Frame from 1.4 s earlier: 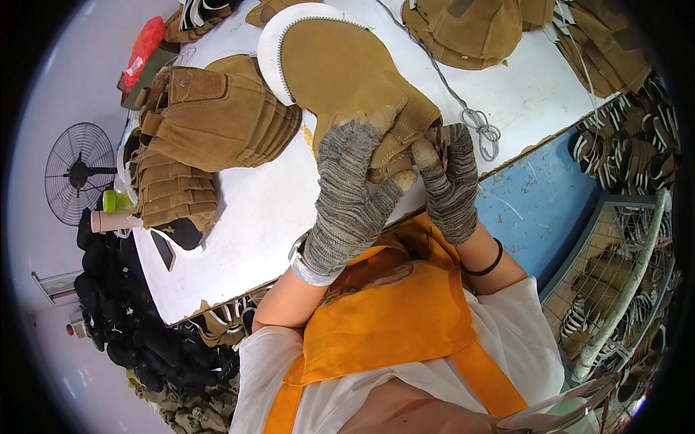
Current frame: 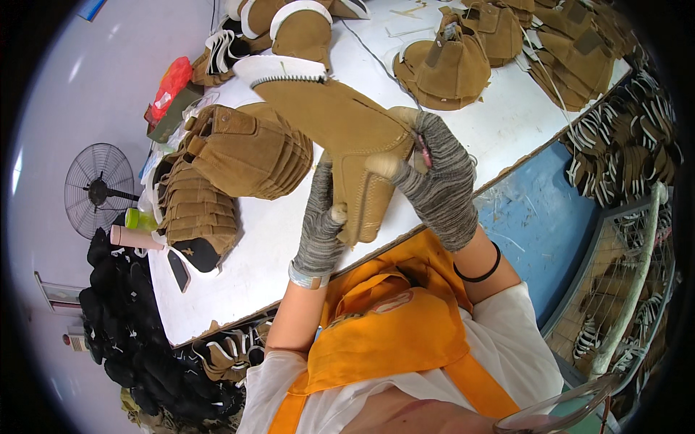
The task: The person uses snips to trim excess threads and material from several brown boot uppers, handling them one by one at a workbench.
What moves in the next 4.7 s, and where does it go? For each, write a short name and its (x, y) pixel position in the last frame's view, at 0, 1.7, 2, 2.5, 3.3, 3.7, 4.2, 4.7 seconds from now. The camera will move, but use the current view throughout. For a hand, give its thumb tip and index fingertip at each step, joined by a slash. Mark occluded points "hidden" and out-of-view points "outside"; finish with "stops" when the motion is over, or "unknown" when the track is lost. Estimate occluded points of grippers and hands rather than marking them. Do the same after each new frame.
brown boot upper with white toe edge: (347, 136) (318, 182) (344, 171) (206, 106) (248, 132) (274, 147) (263, 140) (237, 109)
stack of nested brown boot uppers: (252, 152) (252, 152) (252, 152) (252, 152) (252, 152) (267, 185) (254, 187) (254, 157)
pink-handled thread snips: (424, 150) hidden (410, 149) (221, 80) (264, 102) (274, 104) (354, 111) (367, 122)
left hand: (342, 207)/(342, 153) (298, 206)/(309, 172) (308, 192)/(331, 168) (170, 140)/(179, 127) (162, 139)/(147, 126) (229, 104)/(224, 89) (226, 123)/(201, 96) (211, 86)/(204, 80)
right hand: (382, 158)/(394, 123) (409, 153)/(411, 141) (410, 150)/(402, 139) (257, 64)/(264, 79) (281, 103)/(289, 103) (280, 104)/(289, 107) (372, 111)/(375, 98) (315, 150)/(319, 119)

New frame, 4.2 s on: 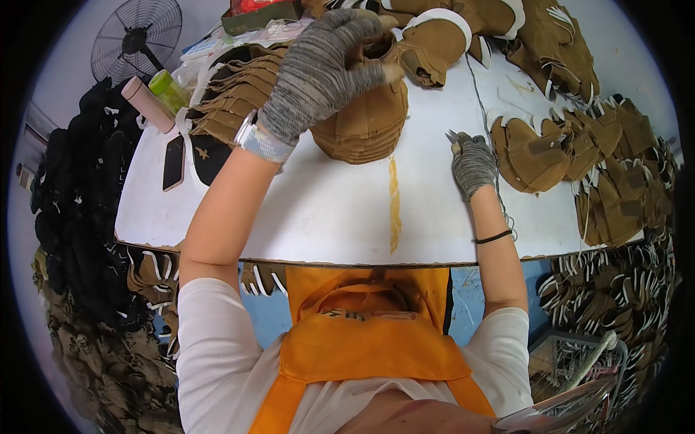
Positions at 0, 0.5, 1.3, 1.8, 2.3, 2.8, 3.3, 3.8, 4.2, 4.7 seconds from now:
brown boot upper with white toe edge: (369, 103) (353, 56) (317, 48) (339, 111) (340, 113) (345, 92) (304, 63) (350, 103) (348, 98) (343, 103)
stack of nested brown boot uppers: (361, 143) (358, 113) (404, 103) (399, 142) (398, 137) (410, 126) (390, 108) (362, 151) (361, 150) (350, 160)
pink-handled thread snips: (454, 139) (469, 158) (469, 158) (469, 158) (469, 158) (469, 158) (469, 158) hidden hidden hidden
brown boot upper with dark elastic panel: (432, 47) (432, 47) (432, 47) (432, 47) (432, 47) (432, 47) (432, 47) (432, 47) (430, 43) (472, 107)
left hand: (399, 71)/(389, 26) (381, 23)/(368, 11) (297, 15)/(321, 18) (304, 93)/(316, 87) (306, 94)/(313, 90) (365, 127)/(320, 78) (270, 65)/(253, 47) (355, 125)/(334, 83) (343, 125)/(319, 86) (425, 167)/(421, 139)
right hand: (457, 145)/(463, 136) (392, 142)/(410, 120) (427, 129)/(412, 105) (409, 167)/(415, 146) (381, 161)/(411, 138) (395, 151)/(421, 131) (386, 140)/(392, 120) (434, 105)/(441, 94) (434, 70)/(433, 63) (531, 147)/(530, 131)

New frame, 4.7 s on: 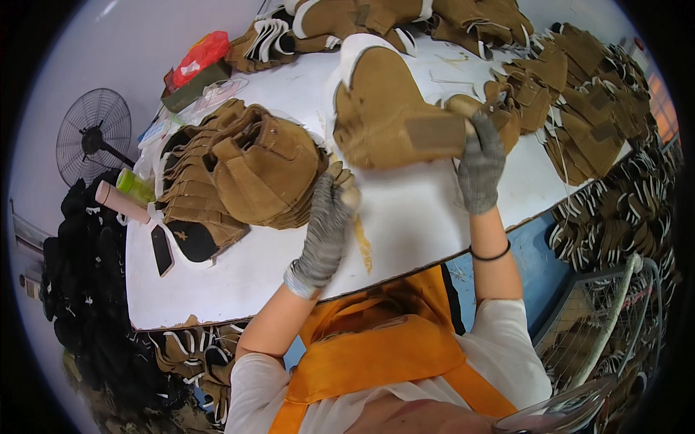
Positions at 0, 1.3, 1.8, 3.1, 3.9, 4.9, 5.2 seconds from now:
brown boot upper with dark elastic panel: (391, 112) (416, 154) (356, 145) (349, 161) stops
brown boot upper with dark elastic panel: (353, 136) (366, 114) stops
left hand: (358, 191)/(352, 164) (411, 204)/(400, 171) (368, 199)/(359, 180) (376, 212)/(375, 190) stops
right hand: (464, 125)/(458, 110) (474, 193)/(471, 173) (427, 153)/(435, 145) (394, 203)/(400, 173) (399, 210)/(403, 181) (397, 207)/(397, 181) (402, 203)/(406, 178)

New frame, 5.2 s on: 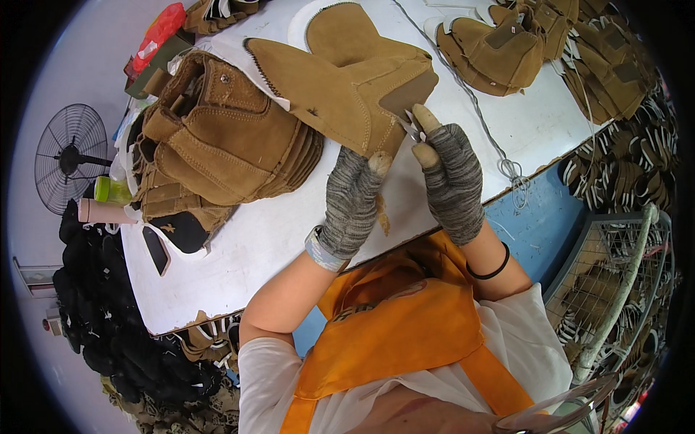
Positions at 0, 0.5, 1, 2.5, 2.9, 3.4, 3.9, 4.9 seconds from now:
pink-handled thread snips: (414, 127) (451, 137) (430, 154) (501, 115) (504, 139) (513, 131) (485, 147) (479, 116)
brown boot upper with dark elastic panel: (335, 98) (347, 105) (371, 107) (365, 113) (392, 120) (428, 56) (401, 107) (408, 123)
left hand: (384, 158)/(379, 130) (394, 159)/(390, 131) (393, 164)/(392, 140) (339, 159)/(361, 124) (347, 139)/(369, 121) (400, 212)/(404, 206) (438, 204)/(428, 198) (431, 216)/(421, 215)
right hand: (419, 145)/(421, 112) (421, 143)/(429, 113) (417, 149)/(419, 118) (477, 129)/(470, 90) (474, 139)/(471, 126) (486, 107)/(489, 93) (461, 133)/(470, 120) (445, 120)/(439, 109)

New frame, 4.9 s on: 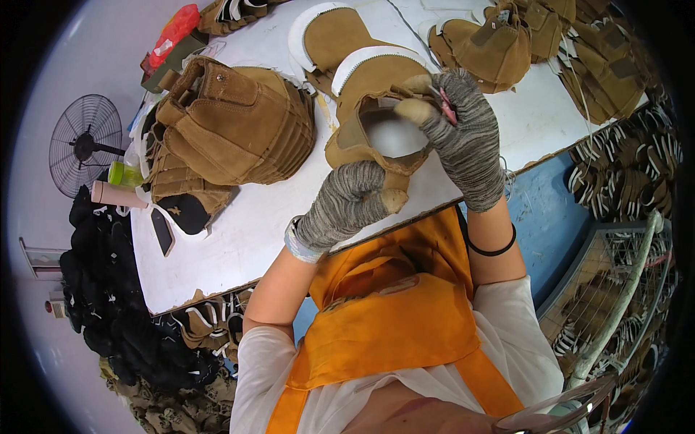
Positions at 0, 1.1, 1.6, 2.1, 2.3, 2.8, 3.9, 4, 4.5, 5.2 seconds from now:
pink-handled thread snips: (444, 105) (450, 90) (442, 102) (435, 108) (441, 92) (468, 98) (432, 136) (434, 135) (488, 104) (401, 133)
left hand: (400, 198)/(395, 200) (402, 210)/(406, 197) (400, 204)/(401, 195) (402, 196)/(400, 201) (404, 199)/(401, 199) (299, 157)/(332, 162) (372, 144)/(372, 122) (376, 144)/(376, 123) (383, 129)/(379, 128) (378, 161)/(370, 114)
right hand: (412, 110)/(405, 101) (426, 101)/(411, 70) (415, 102)/(419, 86) (408, 102)/(413, 89) (416, 87)/(420, 81) (440, 85)/(434, 93) (408, 131)/(420, 120) (408, 131)/(419, 121) (462, 99)/(444, 111) (422, 145)/(407, 132)

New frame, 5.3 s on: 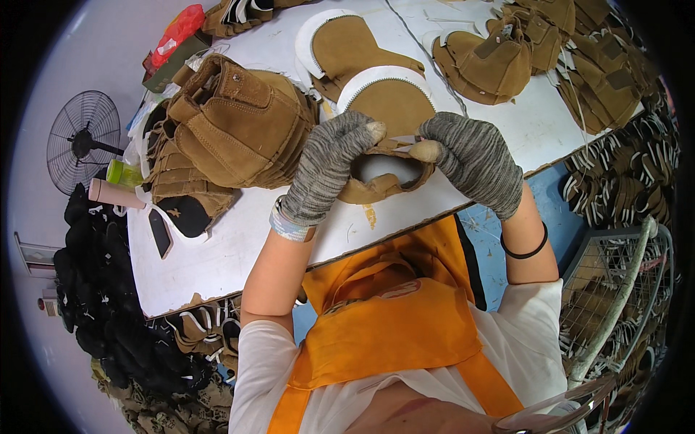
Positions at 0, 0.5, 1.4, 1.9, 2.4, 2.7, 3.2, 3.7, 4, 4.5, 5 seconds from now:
stack of nested brown boot uppers: (289, 154) (289, 154) (289, 154) (289, 154) (289, 154) (289, 154) (289, 154) (289, 154) (231, 186) (255, 158) (253, 145)
pink-handled thread snips: (407, 142) (406, 148) (465, 131) (471, 119) (479, 103) (410, 63) (280, 23) (320, 44) (232, 33) (431, 59) (435, 77)
brown boot upper with dark elastic panel: (387, 128) (389, 129) (391, 129) (392, 124) (400, 109) (414, 50) (198, 98) (217, 117) (211, 135) (231, 106) (231, 95)
left hand: (381, 155)/(377, 124) (377, 136)/(382, 135) (324, 107)/(338, 106) (322, 125)/(318, 99) (335, 133)/(340, 119) (343, 131)/(337, 88) (147, 149)/(163, 124) (168, 156)/(155, 139) (210, 79)/(186, 54) (216, 82)/(190, 67) (213, 74)/(191, 62)
right hand: (427, 153)/(415, 140) (423, 154)/(426, 144) (473, 136)/(474, 118) (459, 150)/(448, 125) (474, 102)/(461, 102) (513, 46)/(479, 18) (280, 35)/(277, 44) (300, 49)/(306, 45) (202, 42)/(200, 45) (405, 54)/(394, 56) (411, 81)/(428, 72)

